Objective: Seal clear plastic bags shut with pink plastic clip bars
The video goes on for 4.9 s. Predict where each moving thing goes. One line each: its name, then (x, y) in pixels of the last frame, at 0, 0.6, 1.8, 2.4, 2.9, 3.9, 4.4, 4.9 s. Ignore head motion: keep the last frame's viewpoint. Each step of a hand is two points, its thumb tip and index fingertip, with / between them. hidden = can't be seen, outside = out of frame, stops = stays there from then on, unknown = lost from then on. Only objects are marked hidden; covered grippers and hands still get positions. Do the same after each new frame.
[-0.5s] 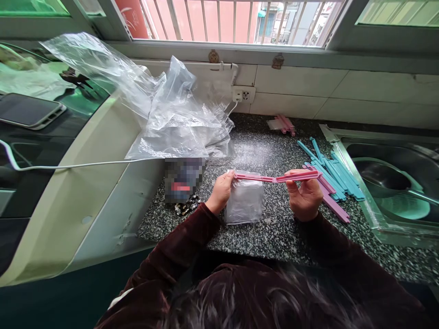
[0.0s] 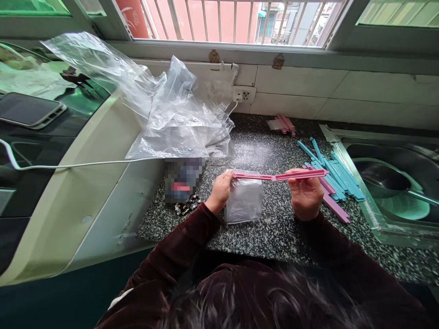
pink plastic clip bar: (276, 177) (275, 176) (275, 177) (276, 180) (278, 182) (281, 182) (284, 177) (280, 185)
small folded clear plastic bag: (244, 198) (244, 197) (243, 198) (243, 199) (243, 200) (246, 200) (251, 201) (253, 203)
left hand: (235, 168)/(238, 177) (233, 167)/(237, 176) (234, 168)/(239, 176) (236, 168)/(240, 177) (238, 169)/(240, 178) (243, 174)/(245, 179) (249, 184)/(247, 183) (251, 186)/(253, 186)
right hand: (288, 179)/(290, 173) (290, 177)/(290, 173) (288, 178)/(290, 173) (270, 184)/(273, 178) (270, 184)/(271, 182) (274, 183)/(275, 181) (277, 177)/(279, 175) (273, 186)/(273, 184)

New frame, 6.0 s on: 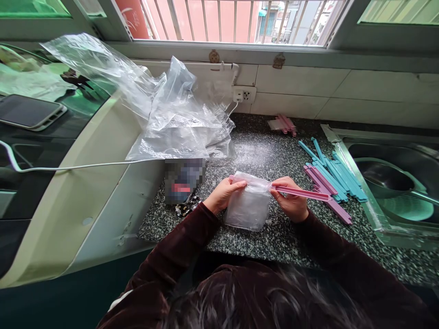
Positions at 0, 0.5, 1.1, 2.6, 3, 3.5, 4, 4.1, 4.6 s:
pink plastic clip bar: (277, 188) (276, 189) (270, 182) (269, 188) (260, 187) (255, 185) stops
left hand: (250, 184)/(250, 183) (250, 183)/(251, 184) (241, 177)/(239, 177) (254, 185)/(250, 185) (255, 186)/(251, 188) (256, 188)/(252, 188) (249, 184)/(250, 186) (248, 183)/(249, 186) (250, 185)/(252, 187)
right hand: (270, 189)/(270, 188) (270, 189)/(270, 187) (279, 186)/(280, 177) (271, 192)/(269, 187) (268, 194)/(263, 188) (263, 193)/(257, 186) stops

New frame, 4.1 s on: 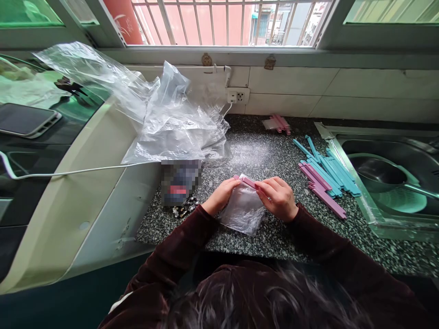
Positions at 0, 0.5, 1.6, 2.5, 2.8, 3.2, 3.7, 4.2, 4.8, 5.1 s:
pink plastic clip bar: (250, 183) (247, 184) (249, 186) (250, 189) (250, 189) (257, 182) (271, 171) (267, 176) (253, 181) (246, 174)
small folded clear plastic bag: (244, 207) (243, 207) (245, 209) (247, 214) (248, 214) (250, 203) (262, 189) (257, 194) (252, 202) (248, 195)
left hand: (243, 183)/(245, 185) (245, 184)/(248, 186) (247, 182)/(242, 189) (247, 187)/(242, 189) (247, 187)/(242, 191) (252, 193)/(247, 194) (251, 190)/(240, 202) (248, 183)/(243, 183) (247, 184)/(242, 187) (240, 177)/(237, 180)
right hand: (258, 190)/(253, 184) (256, 190)/(252, 184) (255, 192)/(251, 185) (255, 193)/(256, 195) (255, 193)/(256, 194) (261, 186)/(262, 189) (275, 175)/(275, 177) (270, 180)/(270, 180) (256, 191)/(256, 184) (257, 192)/(259, 195)

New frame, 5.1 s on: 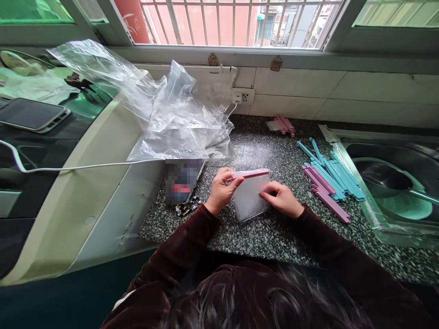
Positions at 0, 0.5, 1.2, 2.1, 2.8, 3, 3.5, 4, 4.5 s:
pink plastic clip bar: (250, 175) (246, 172) (256, 183) (284, 137) (285, 119) (283, 119) (282, 119) (287, 125) (287, 125)
small folded clear plastic bag: (251, 196) (249, 194) (257, 206) (272, 149) (271, 122) stops
crinkled clear plastic bag: hidden hidden hidden hidden hidden hidden hidden (219, 142) (205, 139)
left hand: (244, 177)/(241, 180) (240, 175)/(238, 177) (250, 185)/(247, 188) (262, 148)/(256, 139) (271, 135)/(263, 124) (268, 133)/(260, 123) (259, 139)/(255, 127) (220, 124)/(218, 121) (189, 129)/(190, 128)
right hand: (260, 193)/(262, 196) (259, 193)/(259, 198) (269, 183)/(264, 178) (292, 145)/(293, 145) (283, 125)/(288, 127) (282, 126)/(287, 127) (278, 124)/(285, 124) (227, 126)/(229, 123) (211, 124)/(213, 127)

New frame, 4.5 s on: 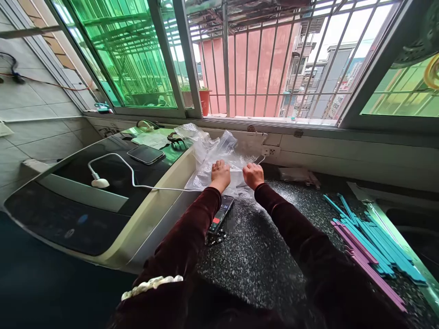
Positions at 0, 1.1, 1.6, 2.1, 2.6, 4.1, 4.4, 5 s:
crinkled clear plastic bag: (237, 180) (254, 179) (273, 205) (279, 222) (277, 230) (283, 253) (289, 264) (291, 245)
left hand: (228, 172)/(228, 170) (237, 160)/(229, 155) (246, 171)/(242, 166) (245, 233)/(260, 229) (255, 258)/(256, 261) (260, 274)/(263, 259) (274, 265)/(281, 259) (256, 272)/(272, 253)
right hand: (244, 170)/(244, 172) (284, 188)/(284, 193) (313, 228)/(315, 233) (329, 247)/(331, 251) (329, 242)/(330, 247) (325, 320)/(318, 321) (344, 328)/outside (349, 271)/(352, 279)

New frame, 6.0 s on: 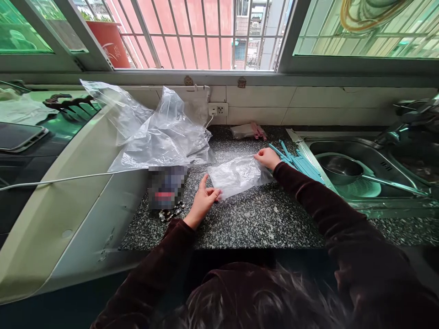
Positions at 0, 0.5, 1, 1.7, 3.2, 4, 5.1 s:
crinkled clear plastic bag: (239, 175) (239, 175) (239, 178) (238, 184) (239, 186) (239, 189) (237, 204)
left hand: (222, 189)/(208, 175) (222, 193)/(215, 176) (219, 195)/(212, 179) (216, 199)/(215, 187) (230, 201)/(231, 203) (244, 209)/(245, 204) (219, 218)/(223, 220)
right hand: (254, 156)/(257, 161) (266, 158)/(266, 161) (268, 185)/(267, 186) (272, 193)/(273, 191) (261, 202)/(260, 204) (256, 209)/(260, 213) (256, 202)/(253, 201)

